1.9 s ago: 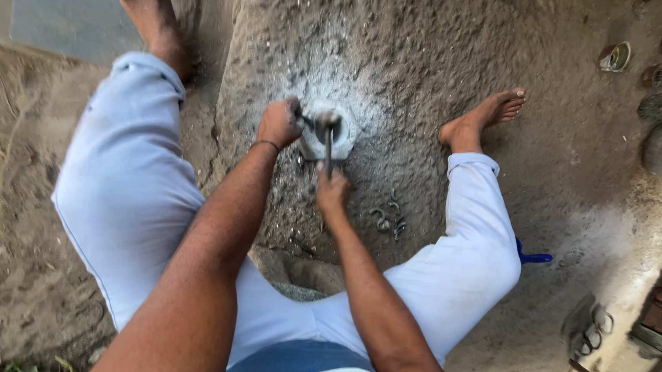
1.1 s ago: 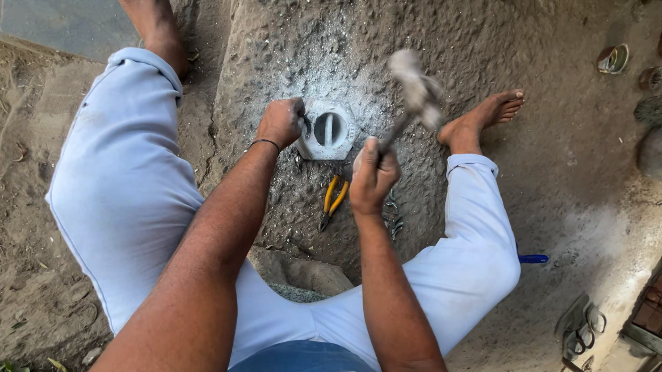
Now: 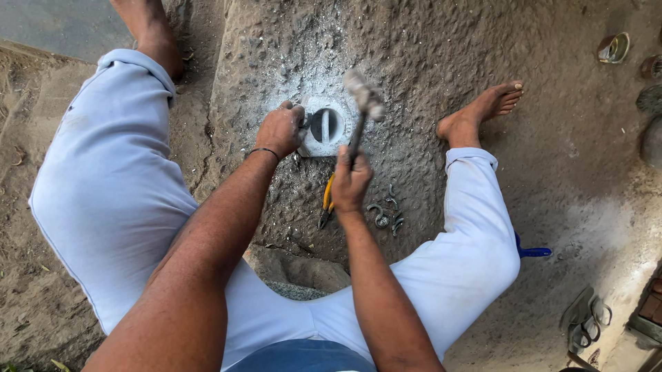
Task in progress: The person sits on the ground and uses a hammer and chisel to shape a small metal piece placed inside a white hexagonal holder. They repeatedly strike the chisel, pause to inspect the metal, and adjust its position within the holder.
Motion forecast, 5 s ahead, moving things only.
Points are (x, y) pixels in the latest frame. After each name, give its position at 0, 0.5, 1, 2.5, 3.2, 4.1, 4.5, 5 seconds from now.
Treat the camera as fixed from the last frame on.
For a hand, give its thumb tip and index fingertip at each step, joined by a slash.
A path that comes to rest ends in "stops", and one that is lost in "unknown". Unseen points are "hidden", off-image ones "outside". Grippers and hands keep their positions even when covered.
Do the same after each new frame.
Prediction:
ball-peen hammer: (360, 122) (358, 111) (318, 137) (327, 127) (355, 118) (326, 129) (320, 139) (334, 135)
left hand: (304, 133)/(301, 125) (298, 129)/(296, 122) (296, 126)/(295, 113) (294, 116)/(296, 112) stops
right hand: (343, 149)/(339, 165) (345, 144)/(340, 155) (312, 162)/(317, 179) (320, 155)/(323, 171) (340, 151)/(335, 163) (324, 155)/(324, 172) (319, 160)/(318, 171) (325, 154)/(322, 167)

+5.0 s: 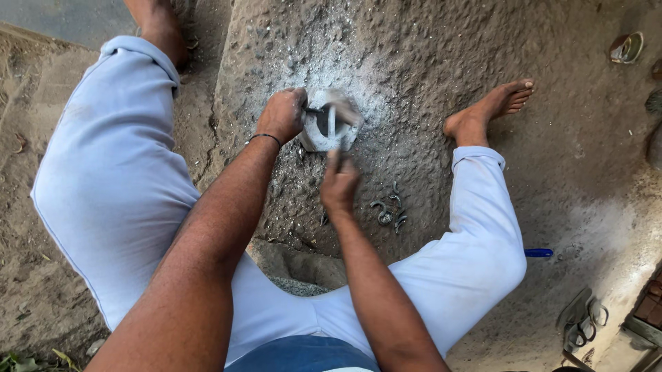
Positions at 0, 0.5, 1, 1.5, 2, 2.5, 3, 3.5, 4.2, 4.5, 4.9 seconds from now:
ball-peen hammer: (340, 130) (351, 118) (348, 115) (334, 119) (333, 121) (330, 125) (326, 127) (333, 125) (390, 110) (337, 121) (343, 122)
right hand: (331, 149)/(327, 162) (335, 146)/(332, 163) (332, 146)/(330, 165) (326, 151)/(326, 168) (327, 151)/(326, 165) (325, 150)/(327, 168) (324, 152)/(324, 168) (327, 153)/(329, 168) (361, 140)/(354, 155) (330, 149)/(330, 166) (335, 149)/(330, 161)

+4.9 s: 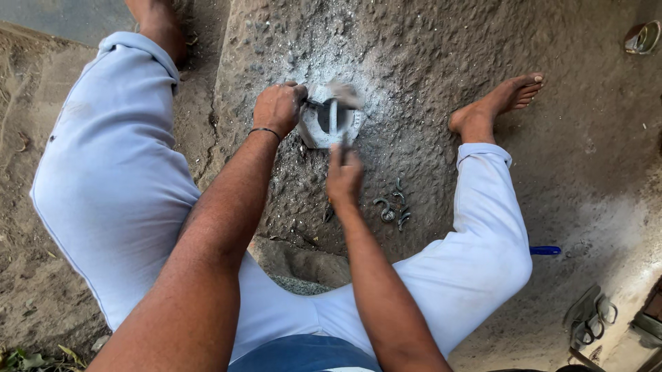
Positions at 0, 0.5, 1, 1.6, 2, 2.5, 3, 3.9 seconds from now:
ball-peen hammer: (343, 119) (359, 102) (352, 101) (343, 106) (334, 118) (336, 122) (314, 142) (287, 172)
small curved metal rod: (313, 103) (309, 98) (310, 95) (306, 100) (307, 101) (307, 99) (306, 98) (344, 114)
left hand: (295, 99)/(304, 99) (303, 101)/(294, 100) (300, 99)/(296, 101) (292, 105)/(294, 107) (299, 104)/(291, 107) (303, 101)/(290, 108) (297, 101)/(291, 103) (328, 99)/(322, 82)
right hand: (337, 146)/(331, 157) (345, 133)/(344, 152) (339, 133)/(340, 152) (333, 138)/(334, 156) (332, 149)/(332, 163) (329, 149)/(331, 167) (316, 165)/(322, 177) (339, 121)/(343, 119)

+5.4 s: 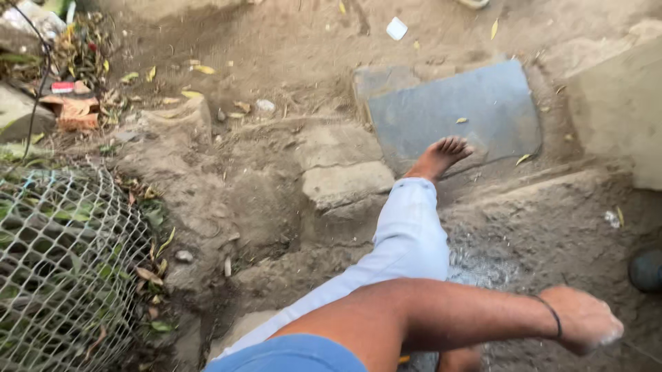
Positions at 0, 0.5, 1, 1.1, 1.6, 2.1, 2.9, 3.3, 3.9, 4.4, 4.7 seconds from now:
ball-peen hammer: (422, 343) (422, 343) (422, 343) (422, 343) (422, 343) (422, 343) (422, 343) (422, 343) (422, 343) (422, 343) (377, 305)
small curved metal rod: hidden hidden hidden hidden hidden hidden (508, 358) (525, 366) (525, 361) (485, 319) (465, 307)
right hand: (441, 306)/(451, 308) (429, 277)/(438, 278) (426, 272)/(434, 272) (425, 275)/(434, 274) (403, 299)/(412, 297) (437, 280)/(444, 282) outside/(516, 371) outside (521, 371)/outside (452, 330)/(458, 330) (352, 305)/(373, 299)

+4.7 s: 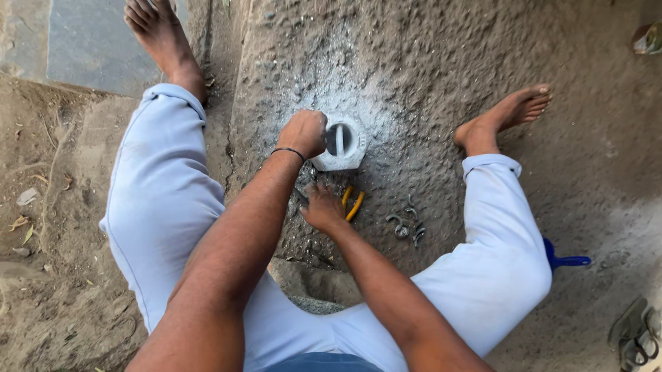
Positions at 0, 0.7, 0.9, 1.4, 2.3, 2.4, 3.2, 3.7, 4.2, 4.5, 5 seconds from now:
ball-peen hammer: (300, 196) (314, 195) (344, 163) (338, 144) (352, 133) (360, 130) (346, 144) (337, 150) (332, 155) (352, 137) (352, 138)
small curved metal rod: (346, 113) (319, 127) (324, 126) (323, 126) (320, 127) (321, 128) (320, 125) (318, 129) (317, 127) (321, 124) (322, 126)
left hand: (317, 133)/(319, 133) (301, 126)/(308, 123) (305, 127)/(310, 123) (310, 126)/(316, 123) (303, 124)/(309, 125) (303, 124)/(310, 124) (303, 123)/(309, 124) (304, 128)/(310, 128) (305, 127)/(310, 129) (308, 123)/(313, 124) (307, 125)/(319, 123)
right hand: (302, 209)/(309, 185) (308, 209)/(314, 215) (338, 185)/(339, 197) (335, 160)/(338, 180) (350, 158)/(344, 177) (353, 159)/(346, 173) (340, 162)/(339, 182) (331, 164)/(334, 184) (328, 169)/(330, 186) (344, 158)/(344, 180) (344, 158)/(341, 180)

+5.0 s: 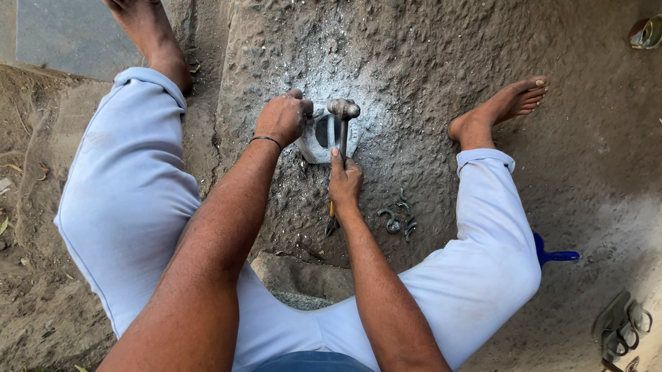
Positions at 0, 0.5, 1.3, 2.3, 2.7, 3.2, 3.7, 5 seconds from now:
ball-peen hammer: (343, 130) (344, 131) (336, 125) (342, 124) (327, 143) (326, 144) (332, 141) (351, 121)
right hand: (335, 151)/(333, 173) (334, 150)/(332, 173) (332, 151)/(332, 169) (336, 152)/(334, 170) (322, 159)/(326, 177) (321, 160)/(324, 178) (326, 160)/(325, 175) (340, 146)/(339, 162)

